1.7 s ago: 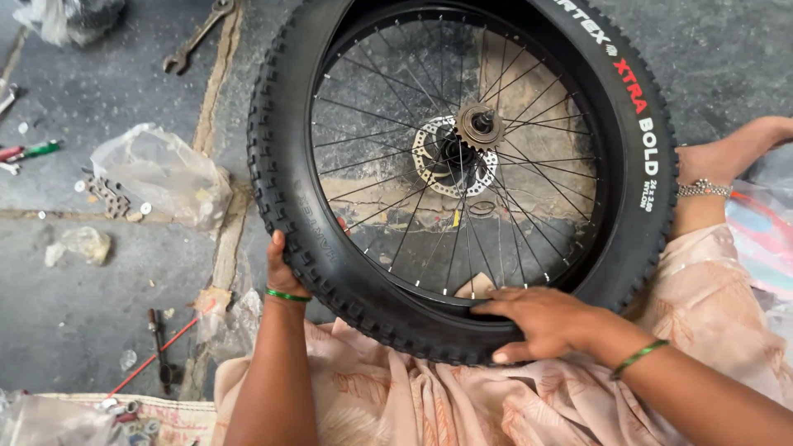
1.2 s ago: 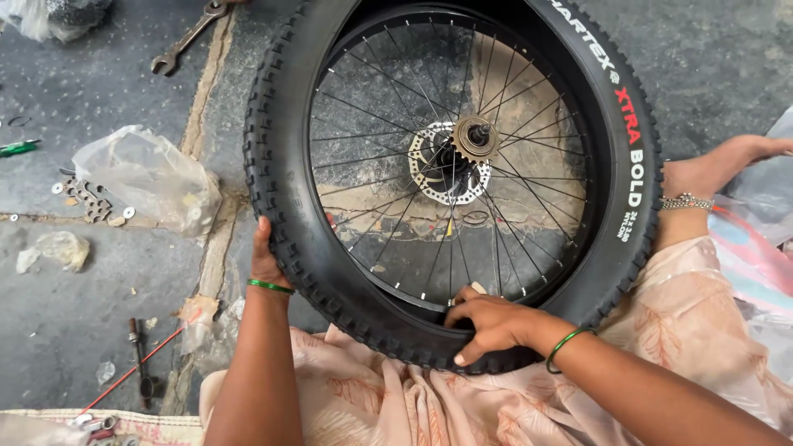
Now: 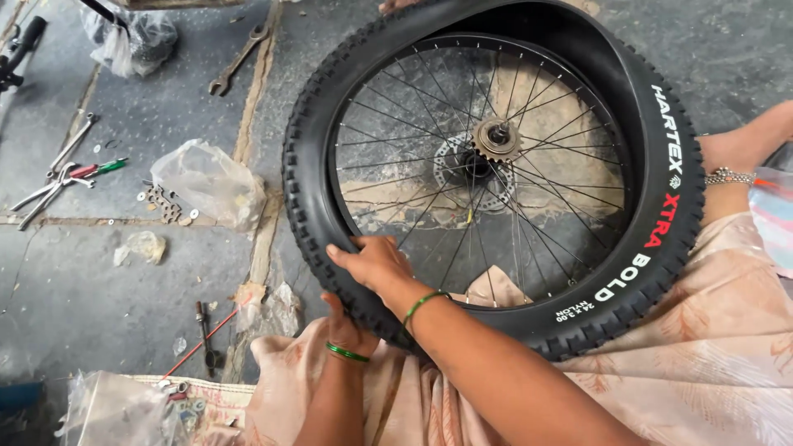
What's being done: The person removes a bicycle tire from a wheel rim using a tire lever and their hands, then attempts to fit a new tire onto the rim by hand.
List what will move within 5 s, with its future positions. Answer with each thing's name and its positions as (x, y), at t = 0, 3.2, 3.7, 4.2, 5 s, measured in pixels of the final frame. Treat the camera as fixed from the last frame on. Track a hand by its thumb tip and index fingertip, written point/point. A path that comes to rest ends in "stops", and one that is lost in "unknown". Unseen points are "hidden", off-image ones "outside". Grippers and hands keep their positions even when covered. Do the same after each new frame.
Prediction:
black Hartex fat bicycle tire: (494, 176) (492, 153) (490, 174) (480, 179) (484, 177)
red-handled flat screwdriver: hidden hidden (493, 249) (449, 252) (443, 255)
left hand: (322, 295)/(363, 272) (333, 274)/(353, 266) (316, 296)/(340, 288) (309, 298)/(332, 283) (307, 294)/(331, 281)

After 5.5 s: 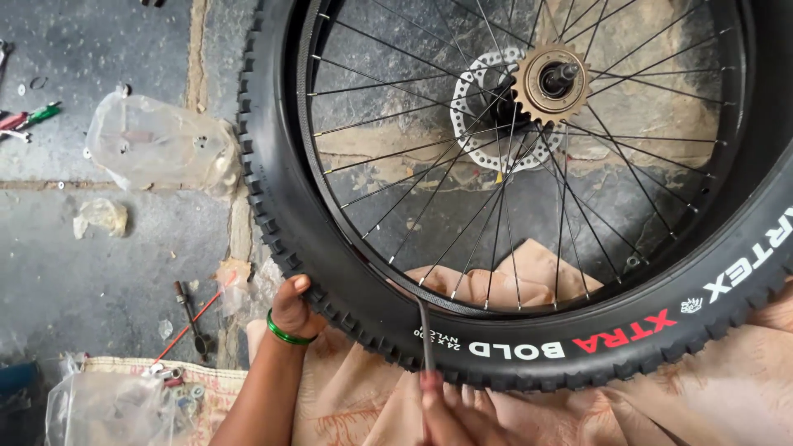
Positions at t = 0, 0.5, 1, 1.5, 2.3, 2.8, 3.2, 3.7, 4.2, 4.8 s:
black Hartex fat bicycle tire: (530, 118) (534, 114) (516, 156) (502, 171) (504, 180) (512, 183) (481, 195) (468, 186) (473, 191) (466, 201)
spoked wheel rim with sprocket and brake disc: (518, 105) (507, 106) (501, 125) (490, 138) (496, 164) (512, 148) (483, 170) (467, 158) (462, 165) (476, 163)
red-handled flat screwdriver: (430, 372) (437, 389) (442, 407) (440, 443) (588, 373) (593, 343) (600, 313) hidden hidden hidden
left hand: (302, 281)/(330, 258) (281, 263)/(315, 238) (281, 276)/(318, 251) (257, 270)/(296, 239) (248, 272)/(279, 235) (243, 278)/(272, 237) (248, 294)/(273, 252) (266, 293)/(291, 260) (281, 271)/(303, 249) (216, 263)/(272, 235)
right hand: (430, 424)/(427, 392) (448, 438)/(452, 407) (454, 444)/(464, 433) outside (683, 372)/(684, 355) (684, 333)/(679, 322) (681, 297)/(677, 285) outside outside (714, 176)/outside

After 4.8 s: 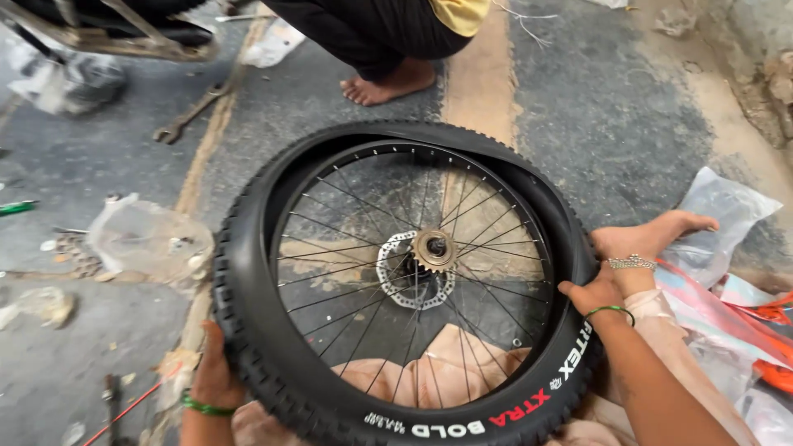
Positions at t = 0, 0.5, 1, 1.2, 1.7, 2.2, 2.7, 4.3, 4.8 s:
black Hartex fat bicycle tire: (411, 291) (415, 271) (428, 285) (434, 285) (433, 277) (435, 286) (436, 284) hidden (708, 112)
left hand: (216, 325)/(260, 313) (245, 339)/(261, 315) (251, 350)/(278, 337) (253, 345)/(277, 336) (255, 350)/(283, 336) (247, 347)/(291, 336) (249, 339)/(279, 326) (532, 297)/(514, 287) (418, 279)/(356, 262)
right hand: (561, 285)/(608, 263) (579, 283)/(611, 263) (580, 284)/(612, 268) (577, 282)/(611, 266) (590, 285)/(609, 268) stops

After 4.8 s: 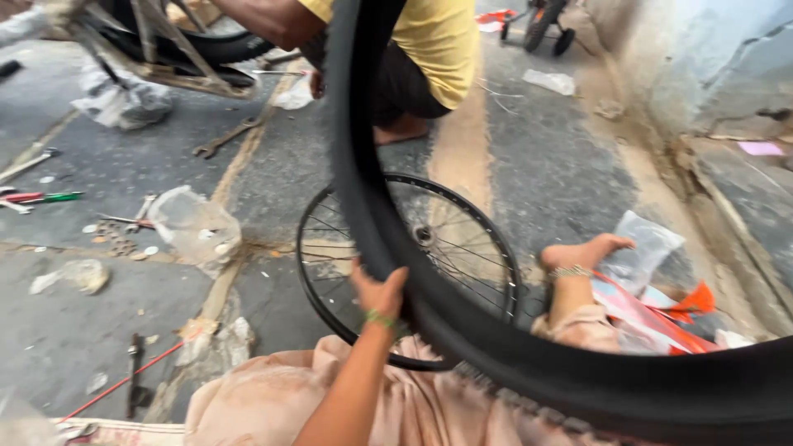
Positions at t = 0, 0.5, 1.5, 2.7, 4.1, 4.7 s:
black Hartex fat bicycle tire: (607, 161) (456, 268) (424, 273) (421, 278) (398, 260) (391, 264)
left hand: (403, 270)/(353, 256) (273, 306)/(225, 288) (284, 269)/(242, 252) (253, 287)/(287, 285) (245, 286)/(293, 277) (244, 283)/(283, 276)

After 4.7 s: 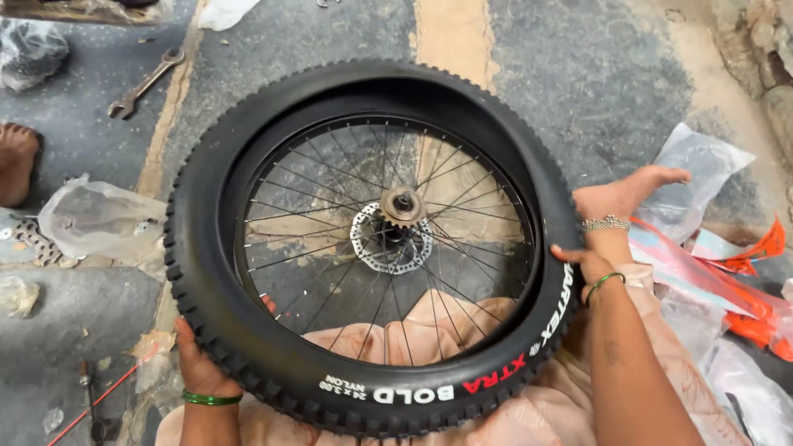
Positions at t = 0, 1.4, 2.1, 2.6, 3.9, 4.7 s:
black Hartex fat bicycle tire: (375, 245) (377, 236) (380, 245) (410, 233) (414, 248) (415, 259)
spoked wheel rim with sprocket and brake disc: (393, 232) (394, 226) (386, 232) (402, 225) (400, 244) (411, 245)
left hand: (169, 321)/(234, 285) (204, 320)/(247, 293) (203, 314)/(244, 292) (216, 301)/(257, 281) (440, 394)/(416, 361) (225, 289)/(246, 282)
right hand: (554, 247)/(550, 253) (548, 260)/(590, 235) (536, 271)/(572, 243) (525, 371)/(532, 354) (544, 261)/(571, 229) (572, 296)/(564, 295)

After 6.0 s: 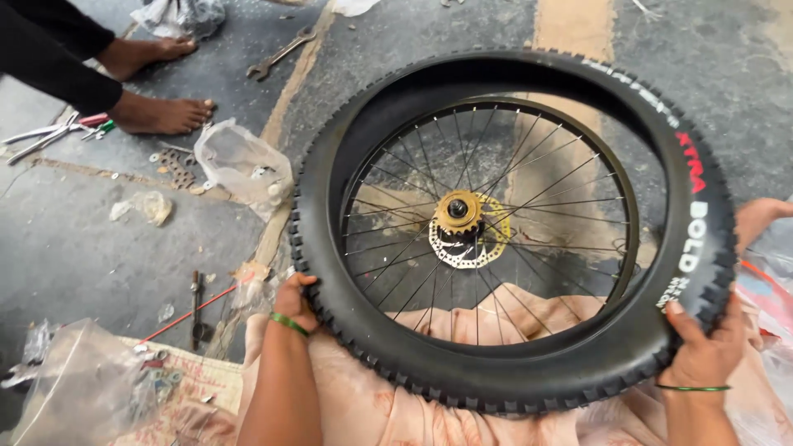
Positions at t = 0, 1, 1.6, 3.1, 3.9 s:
black Hartex fat bicycle tire: (512, 232) (514, 230) (518, 204) (485, 211) (483, 247)
left hand: (313, 277)/(327, 273) (304, 262)/(332, 257) (294, 251)/(320, 247) (295, 254)/(311, 237) (318, 287)/(335, 279)
right hand: (670, 308)/(710, 286) (682, 290)/(699, 272) (686, 241)/(704, 215) (671, 295)/(679, 261) (649, 319)/(647, 297)

